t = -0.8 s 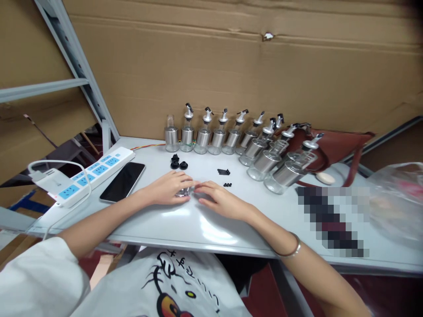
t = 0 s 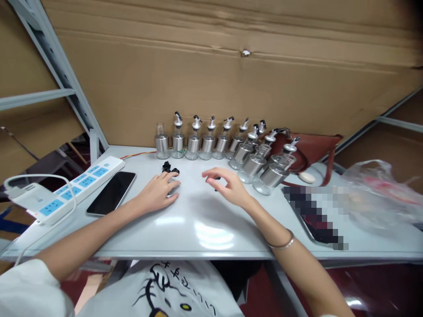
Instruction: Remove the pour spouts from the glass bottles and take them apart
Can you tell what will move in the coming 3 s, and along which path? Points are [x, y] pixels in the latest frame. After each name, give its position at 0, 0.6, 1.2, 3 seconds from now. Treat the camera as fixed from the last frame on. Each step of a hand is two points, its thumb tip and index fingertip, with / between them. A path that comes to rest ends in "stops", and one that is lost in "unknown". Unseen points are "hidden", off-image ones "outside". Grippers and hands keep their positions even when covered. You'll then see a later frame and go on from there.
glass bottle with steel sleeve: [278, 165] [278, 165] [286, 163] [201, 225]
silver pour spout: [291, 147] [291, 147] [314, 144] [208, 199]
black spout flip lever: [296, 139] [296, 139] [324, 138] [210, 187]
left hand: [177, 192]/[179, 186] [177, 187]/[179, 180] [174, 180]/[178, 170] [201, 253]/[209, 220]
right hand: [208, 179]/[202, 178] [325, 144]/[325, 143] [304, 145]/[315, 141] [212, 208]/[200, 189]

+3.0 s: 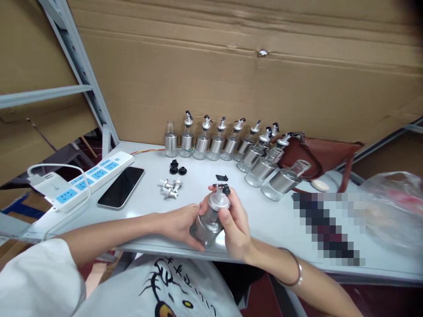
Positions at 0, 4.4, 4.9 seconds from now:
left hand: [206, 253]/[215, 221] [203, 242]/[212, 213] [207, 243]/[219, 209]

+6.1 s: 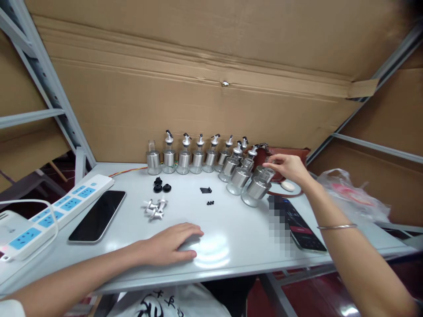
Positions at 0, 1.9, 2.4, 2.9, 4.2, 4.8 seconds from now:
silver pour spout: hidden hidden hidden [171, 240] [182, 218] [185, 225]
black rubber stopper: hidden hidden hidden [165, 243] [177, 221] [178, 229]
left hand: [195, 256]/[204, 237] [197, 259]/[205, 237] [197, 258]/[205, 243] [194, 232]/[198, 238] [191, 223]/[188, 225] [192, 235]/[185, 227]

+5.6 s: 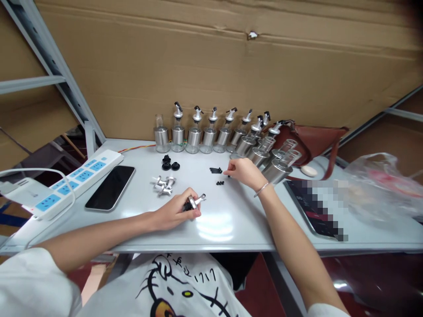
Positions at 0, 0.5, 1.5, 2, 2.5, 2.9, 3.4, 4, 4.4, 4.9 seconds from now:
silver pour spout: [194, 202] [195, 203] [195, 201] [193, 190] [192, 191] [200, 195] [198, 193] [195, 188] stops
black rubber stopper: [188, 205] [189, 206] [187, 203] [192, 204] [196, 204] [200, 205] [199, 202] [193, 196] stops
black spout flip lever: [226, 174] [225, 173] [218, 169] stops
small black nozzle tip: [204, 196] [205, 196] [204, 196] [202, 186] [201, 189] [201, 184] [200, 184] [205, 171] [221, 166] [227, 182]
left hand: [201, 212]/[195, 206] [201, 213]/[196, 207] [201, 209]/[195, 206] [191, 188]/[193, 198] [188, 184]/[192, 193] [199, 197]/[200, 195] [201, 197]/[197, 200] [193, 184]/[193, 195] stops
right hand: [224, 172]/[230, 174] [231, 169]/[226, 172] [226, 172]/[216, 170] [202, 189]/[204, 193] [198, 185]/[201, 194] [199, 181]/[210, 193] [199, 181]/[212, 192] [206, 173]/[204, 176] [221, 166]/[219, 168] [232, 180]/[227, 183]

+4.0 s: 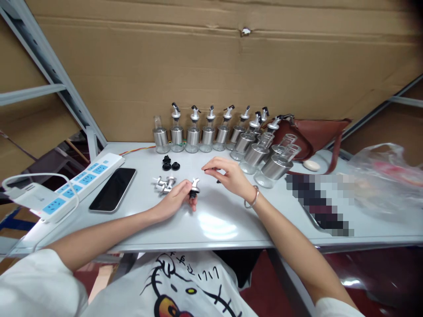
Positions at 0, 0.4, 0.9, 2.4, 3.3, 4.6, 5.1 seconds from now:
black rubber stopper: [193, 195] [194, 196] [194, 197] [194, 200] [187, 193] [184, 178] [158, 163]
small black nozzle tip: [204, 170] [220, 164] [227, 180] hidden [225, 180] stops
left hand: [192, 183]/[193, 194] [194, 185]/[194, 195] [193, 184]/[194, 195] [197, 189]/[198, 197] [188, 194]/[188, 194] [182, 180]/[184, 176] [152, 164]/[159, 162]
right hand: [205, 171]/[203, 174] [220, 164]/[218, 166] [232, 177]/[228, 181] [198, 189]/[202, 191] [192, 195]/[205, 203] [203, 179]/[203, 190] [199, 183]/[198, 187]

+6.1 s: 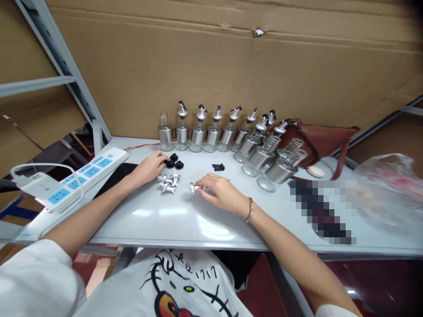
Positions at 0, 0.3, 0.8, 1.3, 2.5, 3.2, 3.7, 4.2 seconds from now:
silver pour spout: [194, 188] [196, 186] [183, 187] [180, 189] hidden hidden hidden hidden
glass bottle with steel sleeve: [182, 134] [182, 134] [182, 134] [182, 134] [182, 134] [182, 133] [187, 121] [206, 214]
silver pour spout with black lever: [182, 110] [182, 110] [182, 110] [182, 110] [182, 110] [182, 109] [187, 84] [219, 185]
left hand: [164, 162]/[170, 161] [177, 168]/[177, 164] [185, 200]/[186, 183] [182, 196]/[182, 188] [178, 132]/[159, 109] [186, 114]/[180, 114] [198, 96]/[181, 91] [230, 206]/[209, 186]
right hand: [197, 190]/[194, 190] [195, 193]/[197, 188] [189, 209]/[183, 195] [190, 211]/[180, 195] [203, 163]/[202, 150] [212, 158]/[210, 153] [230, 146]/[232, 139] [239, 194]/[215, 166]

